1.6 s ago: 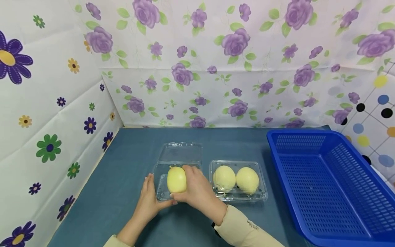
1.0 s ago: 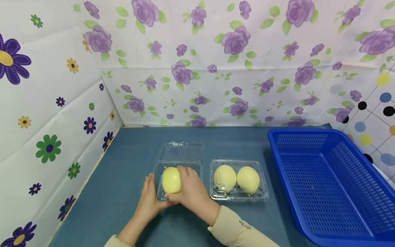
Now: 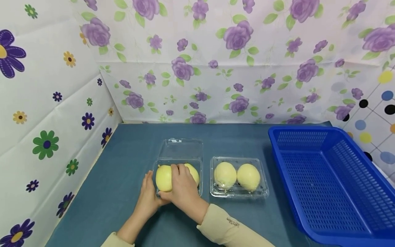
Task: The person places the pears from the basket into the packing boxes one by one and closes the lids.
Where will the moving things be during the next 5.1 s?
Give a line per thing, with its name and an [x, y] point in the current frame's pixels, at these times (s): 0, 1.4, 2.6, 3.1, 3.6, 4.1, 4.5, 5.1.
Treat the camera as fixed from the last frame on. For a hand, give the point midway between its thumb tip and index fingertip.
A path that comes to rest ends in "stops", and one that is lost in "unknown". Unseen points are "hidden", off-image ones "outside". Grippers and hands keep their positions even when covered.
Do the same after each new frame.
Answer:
left hand: [161, 183] [159, 183] [161, 182] [157, 175] [151, 156] [150, 148] [149, 146] [151, 144]
right hand: [164, 178] [161, 178] [160, 176] [163, 164] [180, 153] [194, 146] unknown

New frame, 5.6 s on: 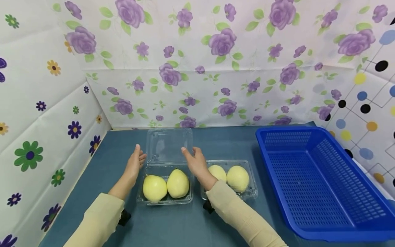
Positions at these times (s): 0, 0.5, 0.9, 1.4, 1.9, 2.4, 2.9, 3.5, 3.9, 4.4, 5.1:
clear plastic clamshell box: [167, 171] [166, 170] [165, 171] [164, 171] [164, 175] [164, 179] [164, 181] stops
left hand: [140, 147] [139, 144] [138, 143] [136, 146] [135, 151] [132, 153] [132, 161] [133, 179] [136, 185] [138, 191] [139, 192]
right hand: [187, 147] [189, 146] [187, 144] [187, 147] [187, 150] [186, 155] [188, 159] [188, 169] [189, 173] [189, 179] [189, 184]

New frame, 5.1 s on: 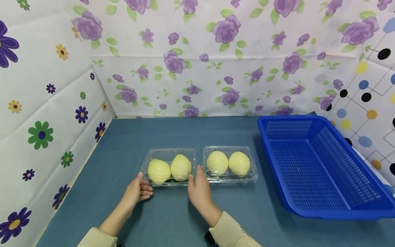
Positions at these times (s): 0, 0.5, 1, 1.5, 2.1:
right hand: [192, 169] [190, 175] stops

